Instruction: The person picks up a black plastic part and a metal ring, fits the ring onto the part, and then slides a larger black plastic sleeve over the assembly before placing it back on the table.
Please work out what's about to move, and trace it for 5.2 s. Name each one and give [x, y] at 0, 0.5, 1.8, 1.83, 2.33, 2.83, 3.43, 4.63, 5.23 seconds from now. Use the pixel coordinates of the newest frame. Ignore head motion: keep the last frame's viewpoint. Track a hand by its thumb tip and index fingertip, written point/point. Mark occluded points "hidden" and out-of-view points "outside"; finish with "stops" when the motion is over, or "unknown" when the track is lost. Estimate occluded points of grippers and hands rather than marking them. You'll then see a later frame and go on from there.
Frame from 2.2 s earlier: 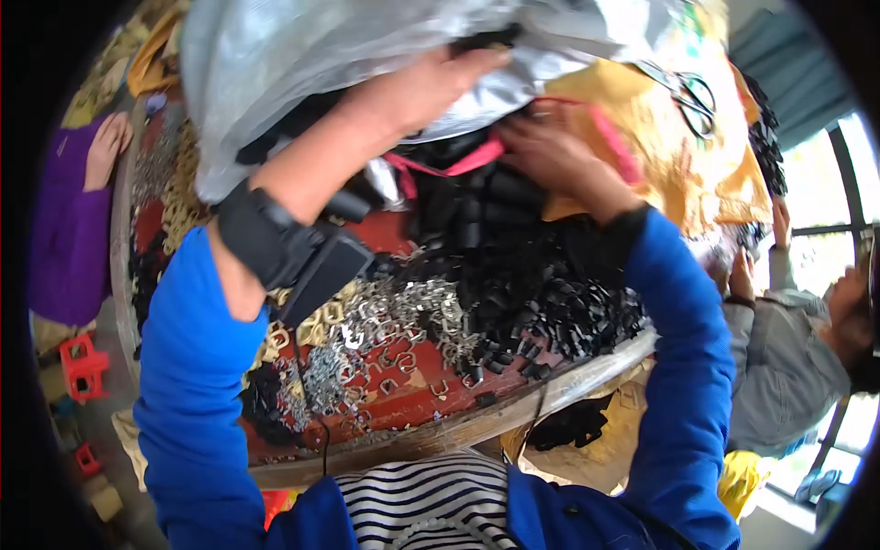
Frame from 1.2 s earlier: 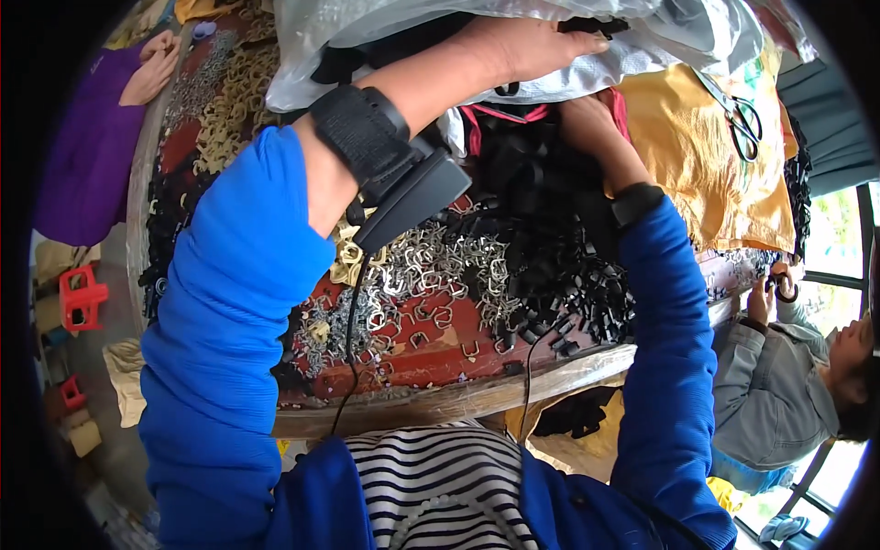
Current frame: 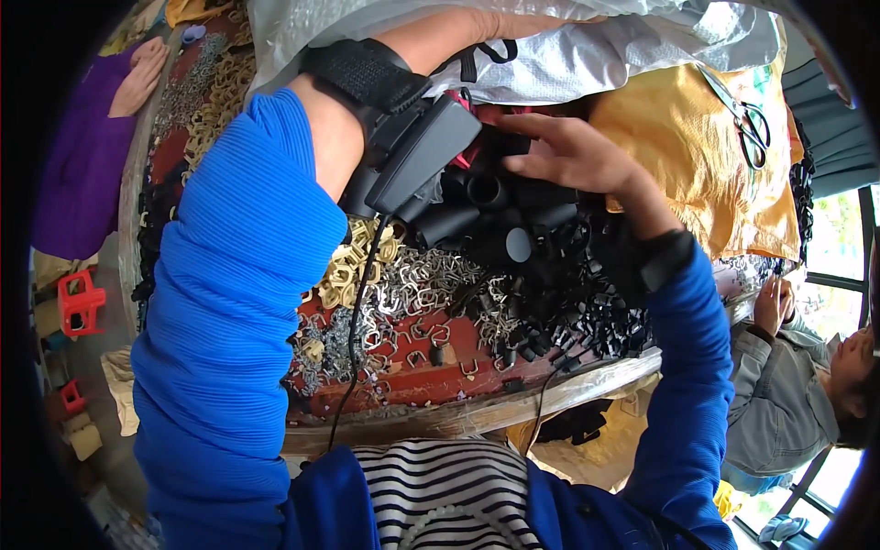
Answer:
white and green woven sack: [550, 48] [537, 35] [487, 99] stops
small black plastic part: hidden hidden [300, 423] [306, 429] [300, 420] [292, 412] [254, 411] [314, 405] [332, 412]
left hand: [585, 15]/[591, 2] [567, 35]/[576, 25] [309, 439]/[318, 419] [305, 443]/[315, 425] [295, 431]/[304, 411] [288, 423]/[297, 402] [249, 418]/[257, 409] [308, 417]/[318, 396] [315, 416]/[337, 406]
right hand: [510, 155]/[500, 123] [580, 110]/[570, 86] [583, 350]/[586, 331] [575, 362]/[578, 346] [429, 386]/[422, 375] [390, 348]/[385, 337] [289, 360]/[283, 346] [325, 426]/[315, 400] [354, 409]/[349, 403]

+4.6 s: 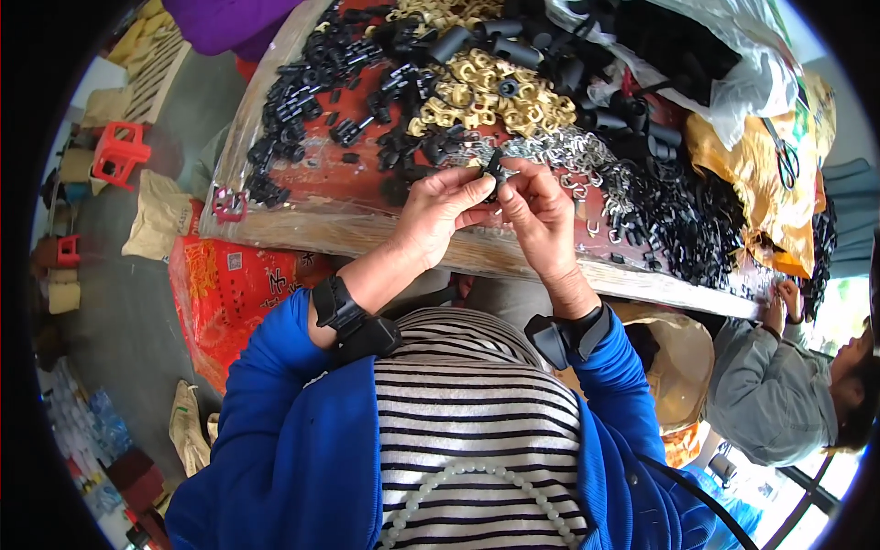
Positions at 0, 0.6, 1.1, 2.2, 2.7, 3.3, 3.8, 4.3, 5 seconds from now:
small black plastic part: [492, 176] [498, 194] [494, 183] [506, 215] hidden hidden hidden hidden hidden
black plastic sleeve: hidden hidden hidden [544, 222] [534, 236] [526, 235] [567, 257] hidden hidden
left hand: [486, 179]/[494, 174] [484, 188]/[500, 195] [481, 184]/[493, 185] [505, 209]/[511, 205] [503, 219]/[511, 213] [503, 207]/[513, 200] [515, 228]/[521, 213] [373, 109]/[376, 94] [347, 137]/[345, 116]
right hand: [501, 190]/[503, 165] [514, 203]/[522, 188] [616, 133]/[618, 109] [531, 250]/[533, 197] [523, 258]/[522, 211] [523, 285]/[506, 196] [565, 267]/[558, 221] [664, 318]/[660, 313] [524, 223]/[522, 213]

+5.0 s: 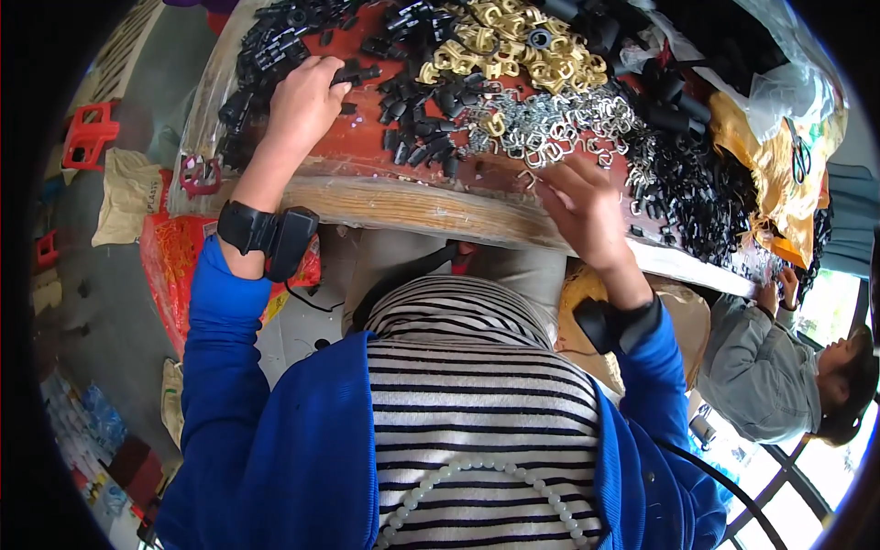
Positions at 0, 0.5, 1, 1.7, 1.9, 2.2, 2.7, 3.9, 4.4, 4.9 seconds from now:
small black plastic part: [352, 73] [411, 104] [472, 121] [459, 114] [451, 118] [459, 115] [517, 153] [519, 187] [526, 179] [518, 201]
left hand: [337, 84]/[334, 60] [419, 126]/[431, 125] [492, 133]/[489, 125] [486, 124]/[484, 124] [484, 128]/[482, 129] [489, 121]/[487, 124] [508, 137]/[531, 146] [517, 179]/[530, 185] [510, 173]/[528, 179] [502, 190]/[520, 197]
right hand: [548, 185]/[546, 174] [493, 149]/[489, 137] [505, 135]/[501, 136] [503, 124]/[498, 133] [497, 127]/[492, 135] [501, 128]/[494, 138] [560, 161]/[554, 168] [530, 198]/[528, 184] [566, 143]/[568, 136] [527, 244]/[520, 213]

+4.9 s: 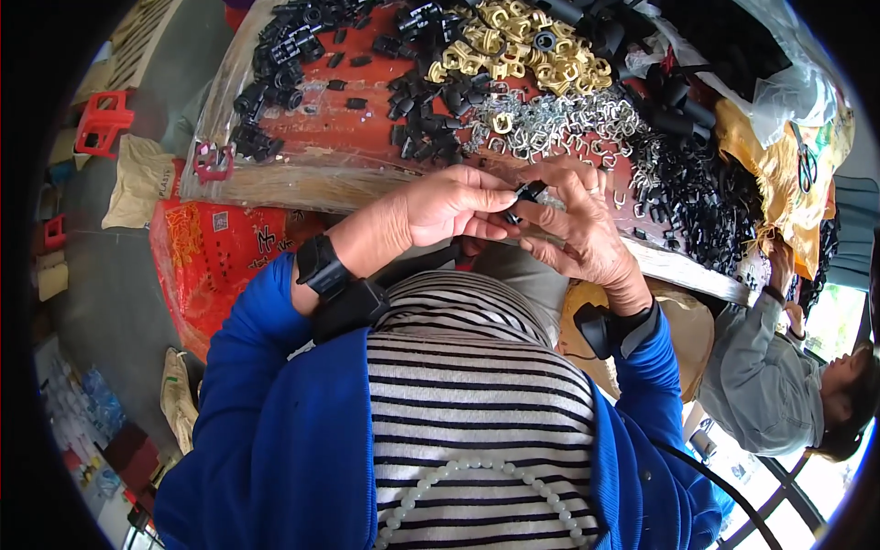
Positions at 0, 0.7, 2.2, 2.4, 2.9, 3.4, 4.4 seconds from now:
small black plastic part: [521, 202] [520, 176] [522, 123] [527, 133] [522, 141] [534, 162] [513, 156]
left hand: [506, 190]/[523, 198] [502, 170]/[520, 175] [505, 128]/[519, 129] [507, 140]/[518, 138] [500, 146]/[520, 142] [511, 159]/[528, 160] [494, 159]/[510, 163]
right hand: [528, 244]/[522, 213] [570, 140]/[574, 126] [553, 153]/[554, 161] [538, 161]/[552, 164] [557, 154]/[550, 156] [561, 165]/[561, 164] [537, 160]/[546, 143]

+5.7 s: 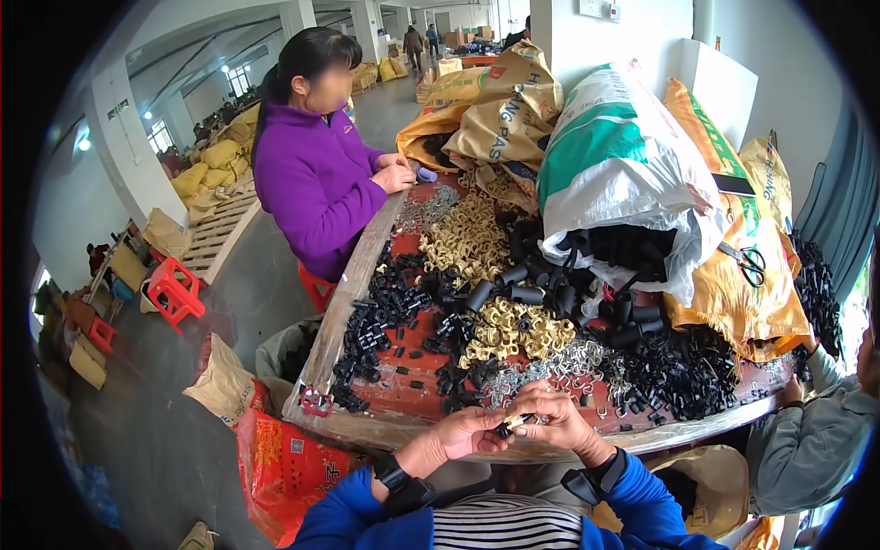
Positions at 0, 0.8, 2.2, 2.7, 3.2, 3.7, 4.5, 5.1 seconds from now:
small black plastic part: [507, 428] [512, 445] [515, 409] [512, 411] [516, 412] [520, 412] [539, 417] [532, 422]
gold ring: [514, 422] hidden [514, 412] [511, 414] [515, 415] [519, 416] [541, 415] [529, 426]
left hand: [497, 415]/[511, 423] [506, 430]/[517, 440] [507, 411]/[516, 410] [504, 417]/[513, 413] unknown
right hand: [518, 434]/[514, 416] [522, 453]/[515, 434] [609, 380]/[611, 376] [613, 390]/[619, 383] [618, 385]/[621, 378] [615, 374]/[617, 371] [542, 419]/[547, 409] [581, 392]/[585, 382]

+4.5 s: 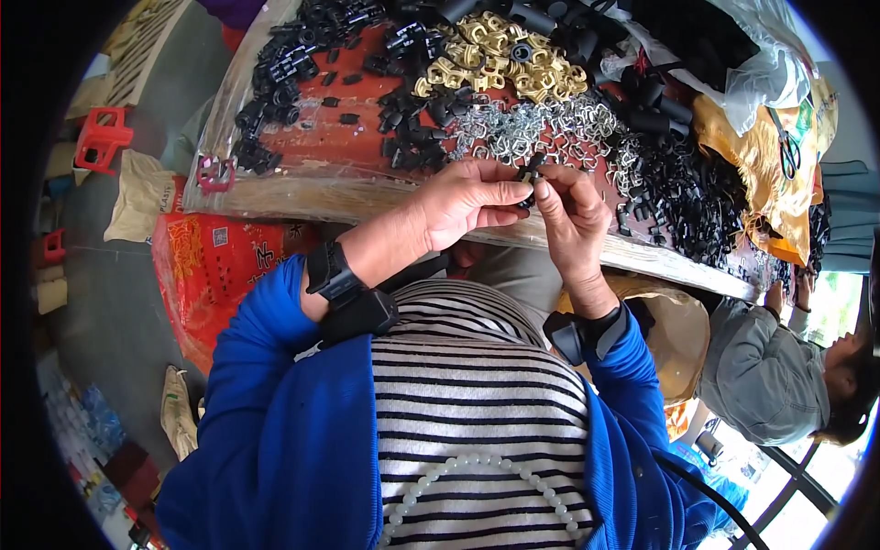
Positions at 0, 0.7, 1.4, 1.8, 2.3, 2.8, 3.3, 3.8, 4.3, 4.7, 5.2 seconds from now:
small black plastic part: [528, 181] [518, 186] [488, 167] [534, 149] [548, 151] hidden hidden hidden hidden hidden hidden
gold ring: [531, 179] [511, 192] [485, 174] [526, 158] [539, 157] hidden hidden hidden hidden hidden hidden
black plastic sleeve: hidden hidden [657, 129] [591, 161] [595, 159] [576, 218] [563, 191] [579, 256] [584, 232] [595, 231] [617, 267]
left hand: [518, 185]/[527, 180] [507, 176]/[512, 196] [478, 161]/[494, 162] [517, 138]/[535, 134] [538, 136]/[548, 140] [534, 196]/[542, 187] [541, 169]/[544, 155] [563, 236]/[576, 198] [573, 218]/[575, 182] [582, 212]/[576, 173] [561, 221]/[564, 197]
right hand: [535, 186]/[543, 173] [590, 165]/[601, 152] [647, 139]/[669, 124] [569, 176]/[592, 146] [580, 171]/[595, 142] [553, 236]/[577, 196] [553, 221]/[567, 156] [573, 322]/[555, 196] [617, 250]/[577, 165] [624, 243]/[588, 182] [631, 291]/[639, 229]

